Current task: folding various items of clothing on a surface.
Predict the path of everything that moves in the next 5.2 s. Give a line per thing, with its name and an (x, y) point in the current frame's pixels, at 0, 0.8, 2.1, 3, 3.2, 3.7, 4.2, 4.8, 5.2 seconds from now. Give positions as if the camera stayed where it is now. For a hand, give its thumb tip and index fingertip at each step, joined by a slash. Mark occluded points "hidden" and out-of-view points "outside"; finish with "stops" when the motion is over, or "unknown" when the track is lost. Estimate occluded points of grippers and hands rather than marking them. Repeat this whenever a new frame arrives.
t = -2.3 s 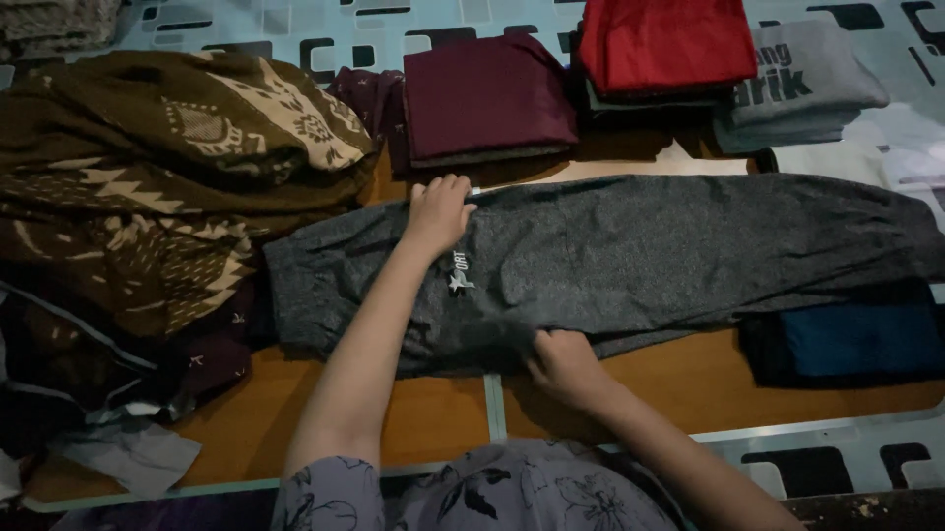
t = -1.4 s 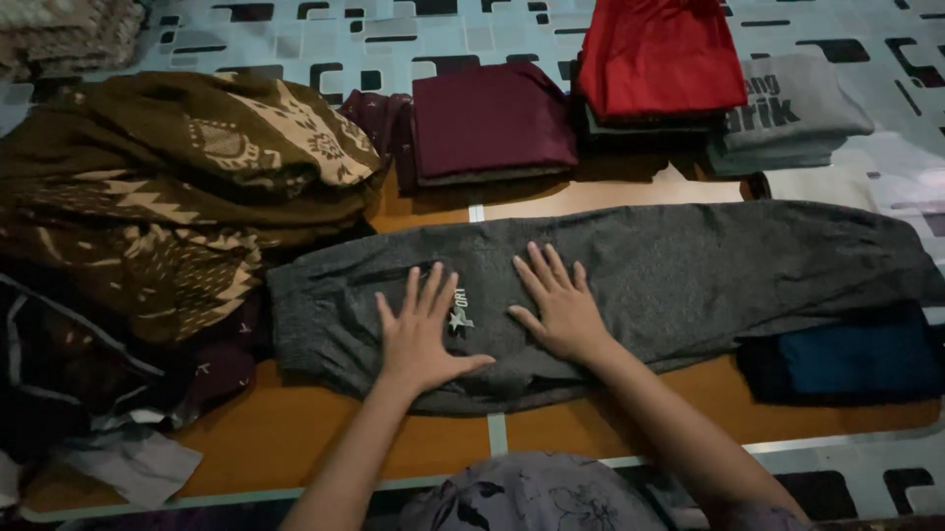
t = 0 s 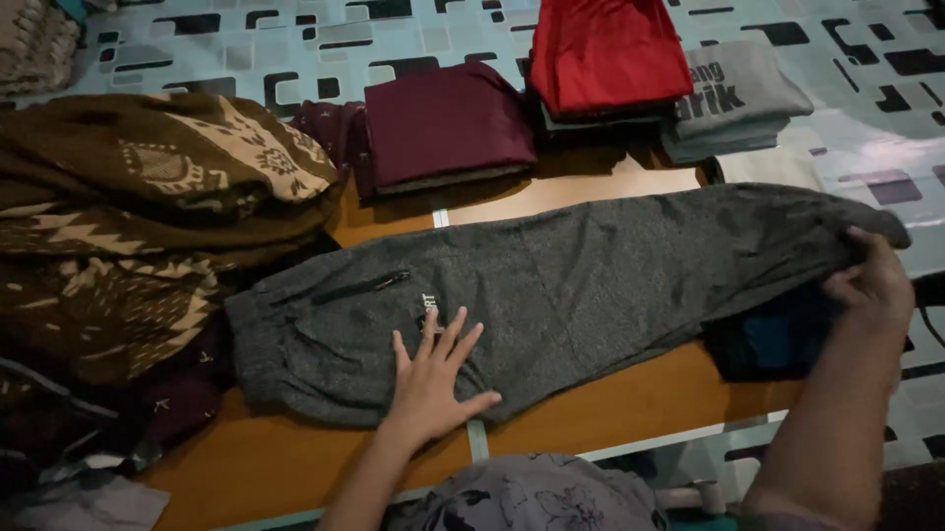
dark gray sweatpants: (539, 302) (470, 304) (469, 305) (461, 302) (461, 305) (464, 305) (467, 303) (463, 296) (464, 295)
left hand: (499, 392)/(480, 325) (326, 268)/(399, 264) (332, 319)/(320, 301) (383, 311)/(340, 279) (363, 317)/(305, 311) (333, 303)/(308, 300) (457, 322)/(419, 263) (469, 288)/(446, 243) (449, 283)/(400, 237)
right hand: (859, 217)/(863, 248) (570, 315)/(558, 199) (579, 207)/(587, 199) (549, 252)/(564, 207) (551, 253)/(569, 209) (576, 231)/(580, 208) (595, 188)/(592, 183) (488, 247)/(498, 225) (535, 240)/(550, 195)

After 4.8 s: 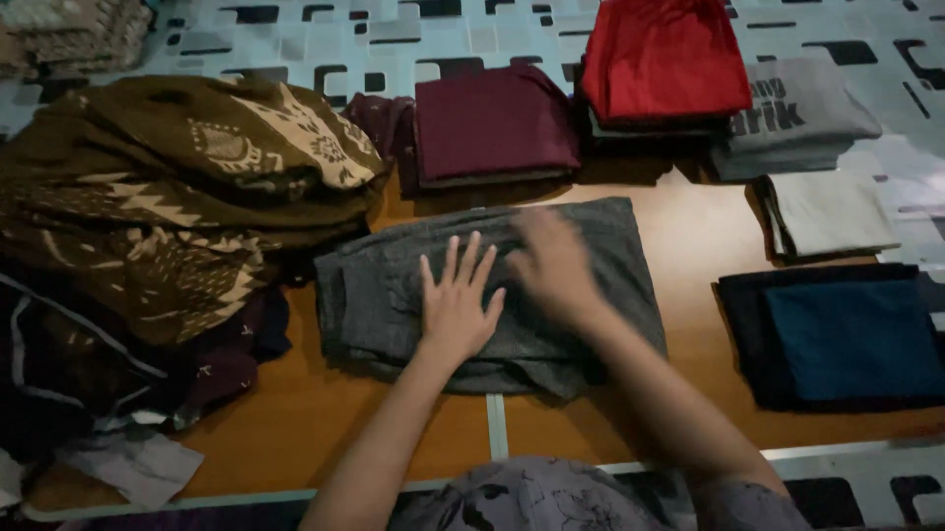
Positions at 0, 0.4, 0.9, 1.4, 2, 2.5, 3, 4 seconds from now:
dark gray sweatpants: (493, 299) (494, 299) (496, 301) (497, 310) (501, 314) (504, 317) (505, 321) (499, 304)
left hand: (500, 292)/(480, 246) (480, 286)/(437, 237) (477, 290)/(437, 240) (480, 290)/(440, 247) (400, 268)/(354, 264) (407, 280)/(358, 277) (420, 286)/(385, 286) (452, 282)/(429, 260)
right hand: (522, 253)/(533, 232) (569, 249)/(587, 206) (467, 298)/(475, 245) (574, 260)/(596, 217) (628, 231)/(624, 217) (616, 233)/(617, 223) (502, 258)/(484, 222) (507, 254)/(515, 221)

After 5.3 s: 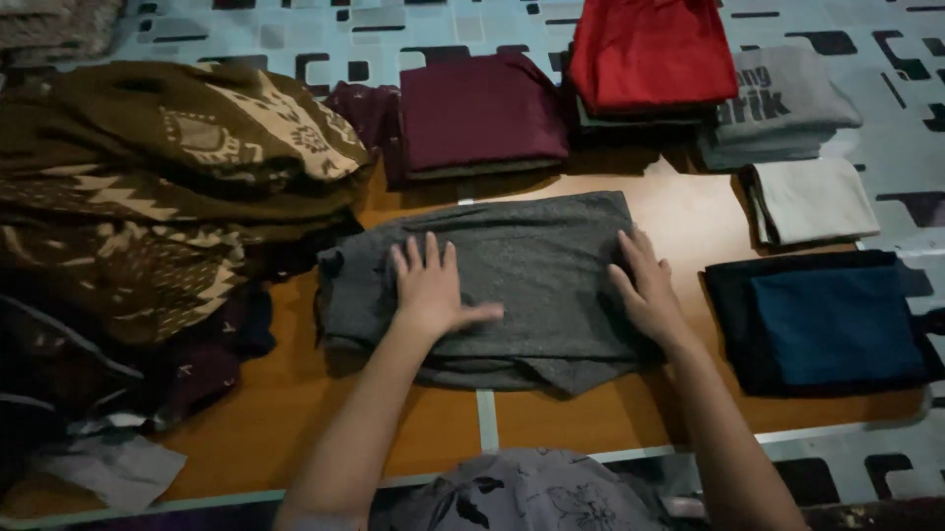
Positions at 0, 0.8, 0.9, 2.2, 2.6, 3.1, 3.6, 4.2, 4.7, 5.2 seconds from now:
left hand: (504, 320)/(453, 235) (603, 239)/(616, 206) (602, 251)/(607, 209) (473, 277)/(441, 230) (472, 275)/(439, 232) (470, 271)/(438, 230) (501, 383)/(490, 363) (489, 371)/(485, 355) (467, 384)/(468, 383) (495, 341)/(476, 276)
right hand: (611, 275)/(628, 235) (643, 354)/(644, 333) (644, 351)/(644, 332) (472, 274)/(483, 222) (557, 245)/(583, 203) (553, 267)/(570, 217) (560, 385)/(568, 356) (586, 386)/(587, 373) (583, 383)/(580, 370) (493, 324)/(502, 272)

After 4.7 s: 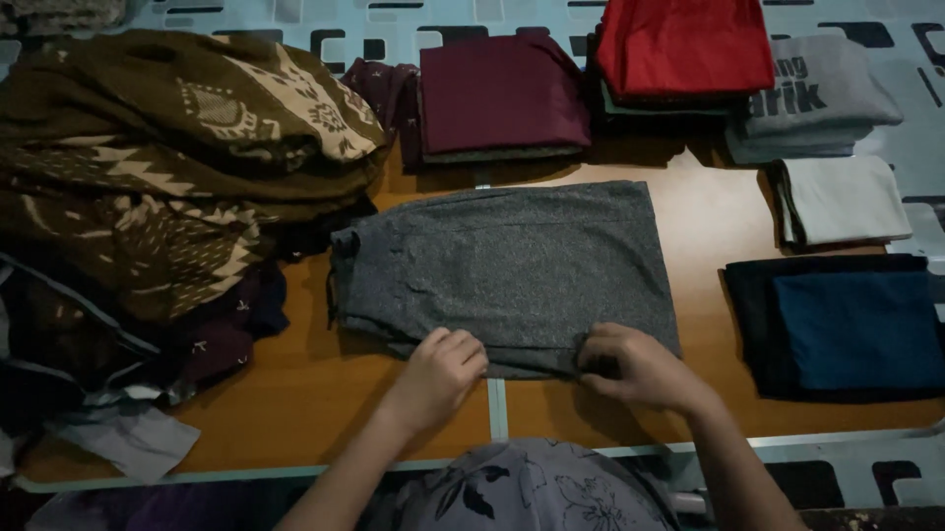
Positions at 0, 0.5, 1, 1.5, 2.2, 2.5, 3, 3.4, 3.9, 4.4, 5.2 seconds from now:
left hand: (474, 372)/(476, 370) (504, 329)/(487, 263) (500, 332)/(453, 261) (501, 337)/(445, 259) (487, 261)/(451, 217) (465, 256)/(435, 216) stops
right hand: (593, 376)/(589, 362) (503, 312)/(513, 260) (540, 275)/(578, 225) (560, 251)/(579, 206) (580, 244)/(609, 202) (467, 271)/(472, 222) (601, 216)/(610, 185) (627, 191)/(630, 185) (587, 200)/(606, 178) (547, 242)/(566, 196) (555, 242)/(581, 197)

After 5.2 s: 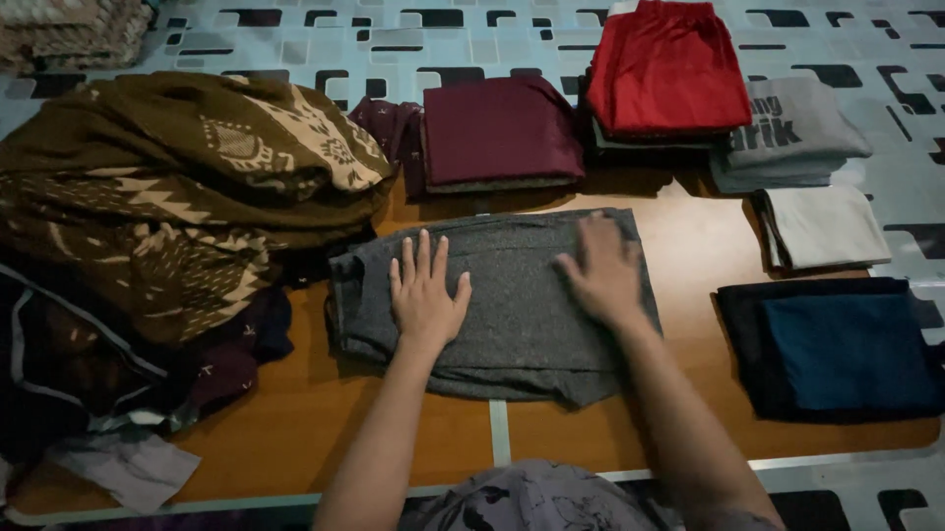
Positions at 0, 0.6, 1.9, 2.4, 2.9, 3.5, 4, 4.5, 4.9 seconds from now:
left hand: (464, 275)/(441, 237) (564, 305)/(552, 256) (458, 271)/(438, 237) stops
right hand: (553, 262)/(577, 219) (587, 254)/(611, 217) (563, 264)/(591, 222) (542, 279)/(558, 233) (482, 307)/(494, 252) (560, 256)/(591, 219) (564, 258)/(585, 218) (482, 305)/(489, 254) (574, 253)/(598, 216)

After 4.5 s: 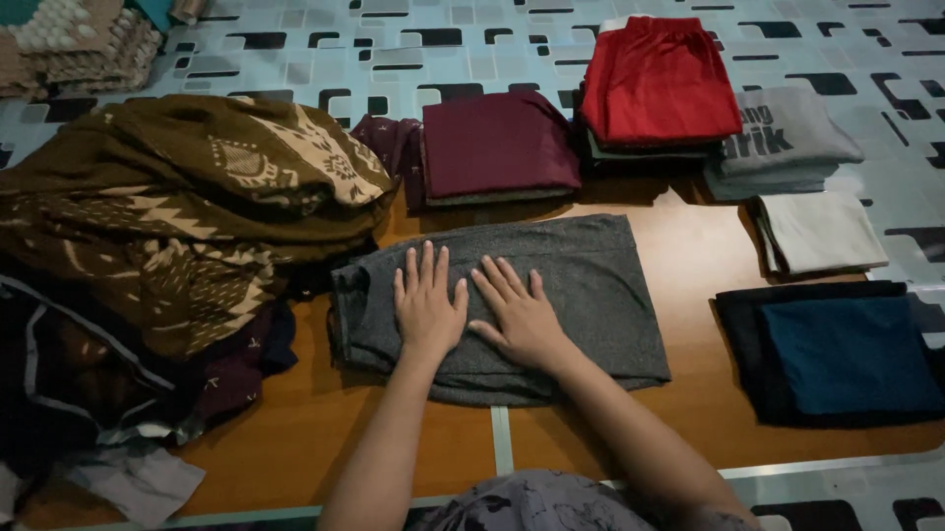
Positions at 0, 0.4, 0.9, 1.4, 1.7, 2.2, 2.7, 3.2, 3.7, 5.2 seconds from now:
left hand: (461, 281)/(440, 248) (461, 280)/(440, 247) (460, 280)/(440, 247) (541, 288)/(524, 248) (525, 284)/(506, 242) (464, 274)/(452, 242) (477, 280)/(453, 245) stops
right hand: (483, 312)/(490, 262) (574, 259)/(597, 222) (492, 304)/(500, 254) (572, 262)/(592, 226) (570, 262)/(592, 225) (485, 281)/(498, 236) (566, 259)/(589, 222) (528, 277)/(537, 237) (513, 285)/(528, 237) (547, 265)/(571, 225)

